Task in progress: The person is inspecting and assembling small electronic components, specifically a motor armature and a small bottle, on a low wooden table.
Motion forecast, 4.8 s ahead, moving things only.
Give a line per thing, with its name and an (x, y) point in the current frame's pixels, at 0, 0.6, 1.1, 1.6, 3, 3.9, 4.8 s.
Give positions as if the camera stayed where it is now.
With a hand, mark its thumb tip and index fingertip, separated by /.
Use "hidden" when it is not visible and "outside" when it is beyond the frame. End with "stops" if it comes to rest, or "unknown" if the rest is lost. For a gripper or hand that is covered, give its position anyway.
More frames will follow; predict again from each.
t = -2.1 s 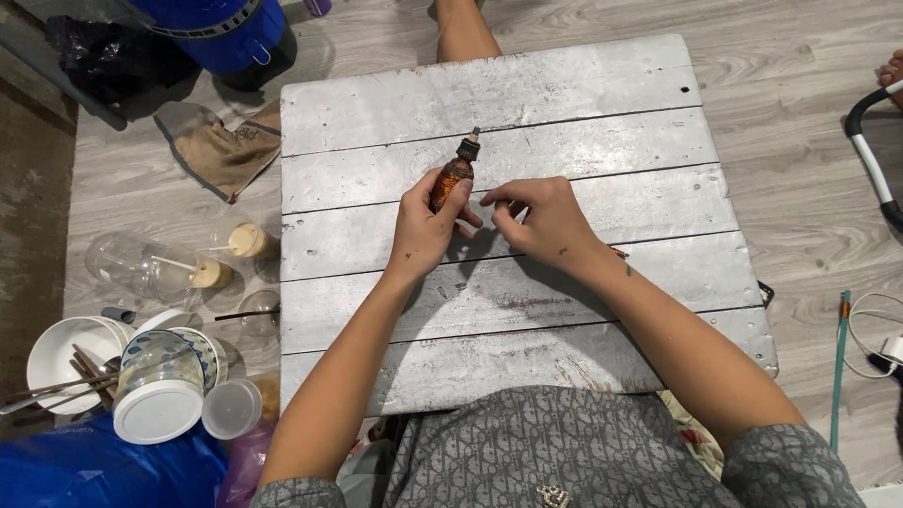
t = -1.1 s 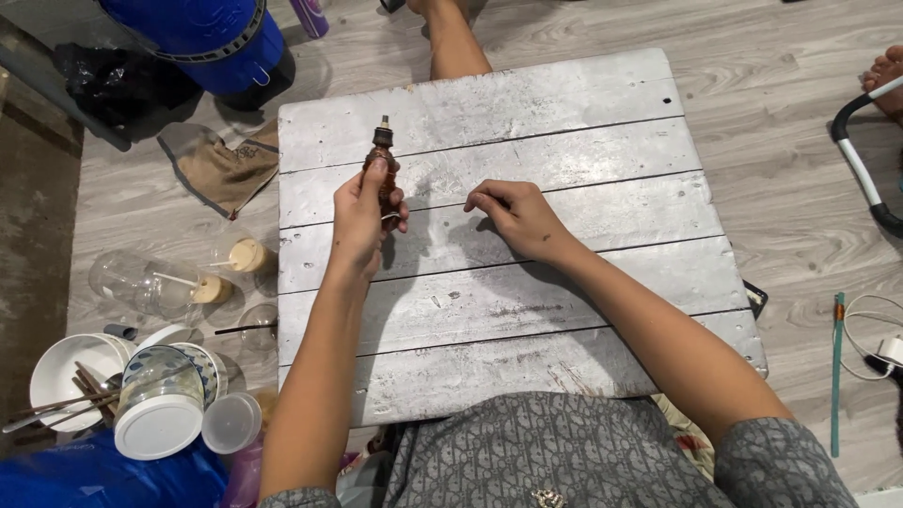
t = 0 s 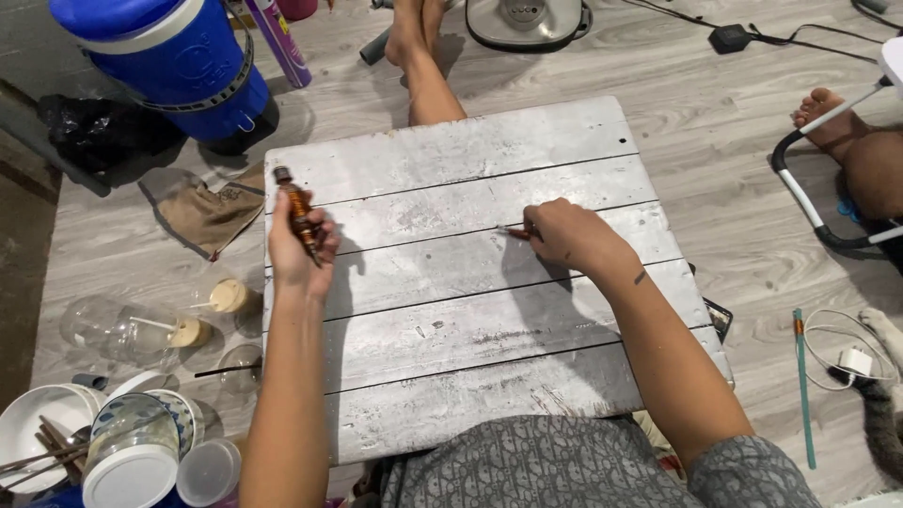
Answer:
copper-wound motor armature: (299, 216) (296, 209) (402, 235) (419, 286) (413, 207) (404, 306) (389, 277)
pen-like rod with copper wire: (543, 238) (556, 223) (552, 231) stops
left hand: (274, 186)/(304, 193) (285, 192)/(304, 194) (415, 240)/(415, 233) (424, 299)/(424, 268) (430, 222)/(432, 204) (423, 311)/(403, 290) (405, 278)/(388, 266)
right hand: (537, 241)/(536, 234) (546, 222)/(546, 215) (449, 263)/(447, 259) (472, 251)/(470, 253) (567, 362)/(571, 359) (423, 448)/(424, 434) outside/(422, 506)

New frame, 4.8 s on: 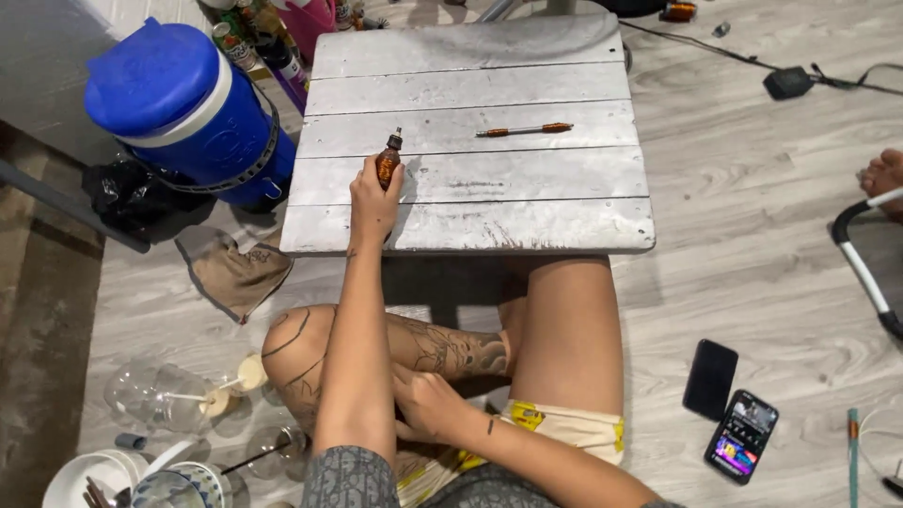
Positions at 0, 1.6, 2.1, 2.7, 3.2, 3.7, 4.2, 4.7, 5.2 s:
copper-wound motor armature: (385, 167) (369, 151) (376, 163) (362, 218) (369, 201) (360, 189) (307, 225) (296, 258) (309, 193)
pen-like rod with copper wire: (525, 130) (525, 130) (525, 130) (525, 130) (525, 130) (525, 130) (525, 130) (525, 130) (452, 219)
low white wooden table: (468, 131) (468, 131) (468, 131) (468, 131) (468, 131) (468, 131) (471, 164) (464, 184) (455, 188)
left hand: (399, 167)/(386, 158) (383, 148)/(364, 146) (391, 167)/(378, 157) (370, 224)/(361, 206) (381, 205)/(367, 186) (371, 195)/(357, 178) (325, 229)/(304, 212) (310, 256)/(294, 242) (331, 195)/(313, 176)

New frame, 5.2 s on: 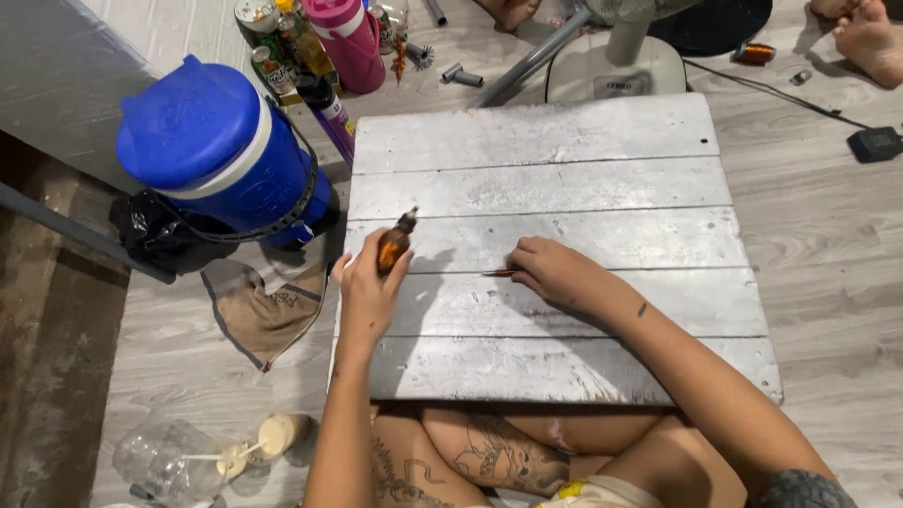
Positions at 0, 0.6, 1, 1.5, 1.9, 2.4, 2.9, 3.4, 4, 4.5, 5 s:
copper-wound motor armature: (392, 248) (470, 184) (481, 191) (496, 217) (514, 240) (489, 199) (486, 211) (504, 256) (477, 199) (453, 180) (386, 168)
pen-like rod with copper wire: (536, 272) (620, 158) (597, 119) (597, 119) (597, 119) (597, 119) (597, 119) (597, 119) (597, 119) (527, 152) (598, 162)
low white wooden table: (543, 243) (529, 228) stops
left hand: (416, 251)/(395, 231) (491, 186)/(483, 167) (500, 199)/(497, 182) (485, 217)/(484, 194) (510, 241)/(502, 227) (487, 205)/(475, 198) (478, 213)/(471, 199) (496, 257)/(497, 235) (477, 207)/(489, 191) (464, 174)/(474, 184) (377, 145)/(399, 152)
right hand: (513, 276)/(516, 267) (585, 184)/(567, 157) (512, 217)/(505, 210) (526, 226)/(517, 226) (528, 214)/(527, 210) (513, 217)/(513, 208) (514, 221)/(513, 222) (522, 225)/(522, 223) (502, 228)/(505, 226) (505, 224)/(497, 201) (567, 172)/(553, 156)

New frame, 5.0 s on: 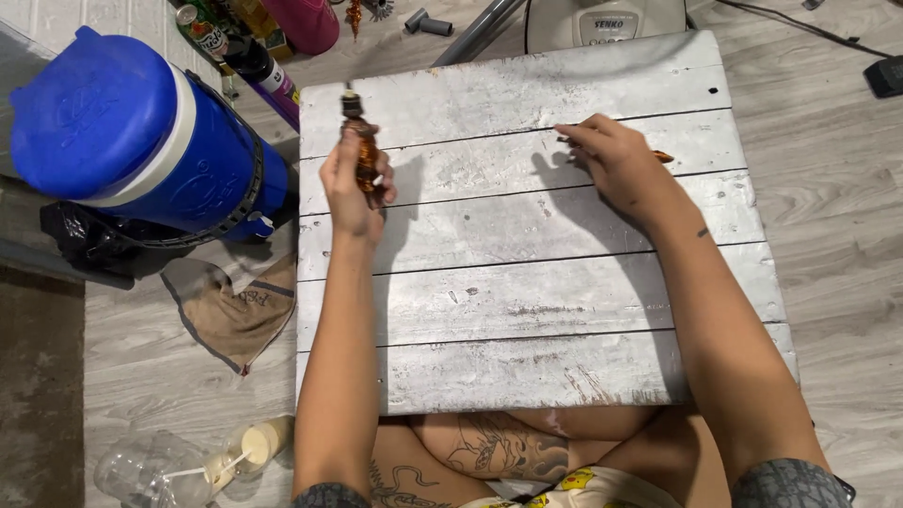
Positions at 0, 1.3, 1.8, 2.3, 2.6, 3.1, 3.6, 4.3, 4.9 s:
copper-wound motor armature: (361, 152) (454, 181) (475, 215) (500, 238) (488, 207) (484, 183) (476, 177) (479, 211) (510, 244)
pen-like rod with copper wire: (618, 158) (669, 156) stops
left hand: (348, 127)/(376, 132) (479, 187)/(473, 183) (474, 216)/(474, 198) (494, 240)/(491, 225) (492, 210)/(498, 210) (500, 175)/(495, 199) (481, 183)/(484, 194) (473, 209)/(484, 195) (504, 249)/(504, 234)
right hand: (572, 152)/(557, 133) (492, 206)/(494, 206) (507, 216)/(506, 218) (508, 204)/(510, 202) (504, 203)/(507, 197) (512, 198)/(514, 191) (514, 198)/(512, 197) (519, 207)/(511, 203) (527, 194)/(528, 192)

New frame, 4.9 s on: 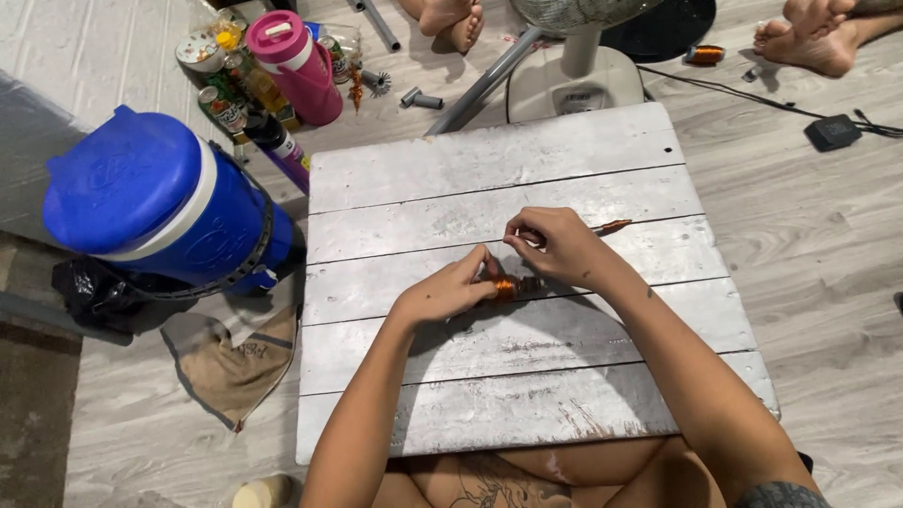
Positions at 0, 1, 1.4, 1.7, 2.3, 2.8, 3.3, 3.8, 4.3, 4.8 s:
copper-wound motor armature: (501, 288) (472, 223) (443, 211) (428, 206) (386, 201) (398, 204) (458, 228) (484, 270) (488, 263) (464, 225)
pen-like rod with copper wire: (587, 233) (587, 233) (547, 228) (552, 223) (574, 210) (621, 203) (588, 232) stops
left hand: (495, 293)/(495, 279) (485, 225)/(488, 215) (439, 195)/(459, 187) (415, 191)/(446, 184) (367, 185)/(393, 174) (387, 186)/(409, 180) (469, 227)/(475, 215) (476, 269)/(484, 244) (486, 267)/(479, 245) (460, 232)/(446, 213)
right hand: (511, 241)/(512, 240) (513, 235)/(514, 233) (511, 231)/(510, 229) (514, 226)/(513, 222) (536, 204)/(525, 190) (590, 195)/(587, 175) (483, 248)/(479, 241) (507, 244)/(504, 239) (498, 254)/(496, 252) (495, 242)/(485, 236)

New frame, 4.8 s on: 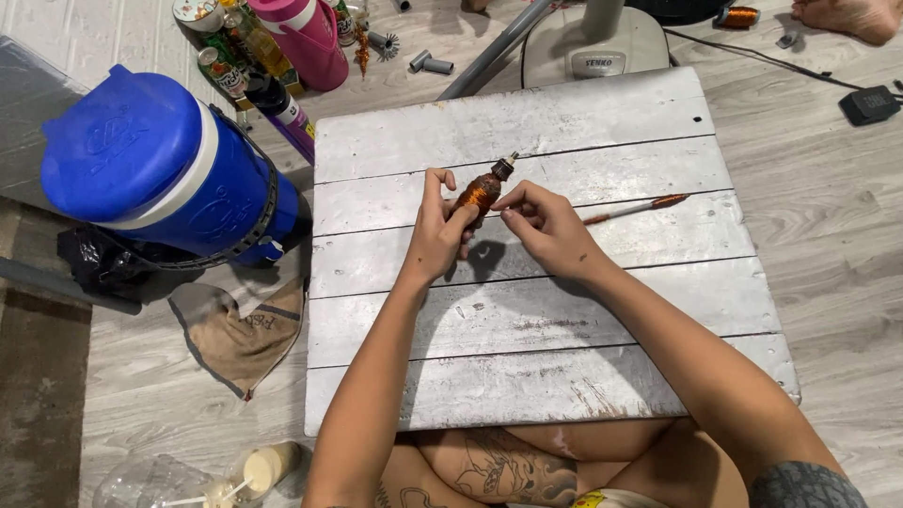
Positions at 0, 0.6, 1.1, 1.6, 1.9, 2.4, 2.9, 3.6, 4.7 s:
copper-wound motor armature: (476, 199) (506, 266) (485, 212) (462, 191) (417, 173) (341, 167) (402, 166) (471, 204) (479, 235)
pen-like rod with copper wire: (626, 210) (626, 210) (626, 210) (626, 210) (558, 205) (625, 166) (671, 163) (664, 157) (664, 157)
left hand: (471, 206)/(457, 186) (492, 265)/(497, 242) (485, 222)/(489, 201) (475, 186)/(480, 201) (418, 160)/(432, 165) (323, 148)/(349, 148) (396, 148)/(419, 152) (482, 211)/(482, 220) (468, 233)/(465, 204)
right hand: (507, 218)/(497, 211) (523, 227)/(518, 228) (510, 225)/(503, 220) (509, 214)/(505, 206) (525, 208)/(516, 196) (580, 171)/(566, 144) (633, 156)/(617, 141) (502, 231)/(501, 229) (504, 242)/(501, 240)

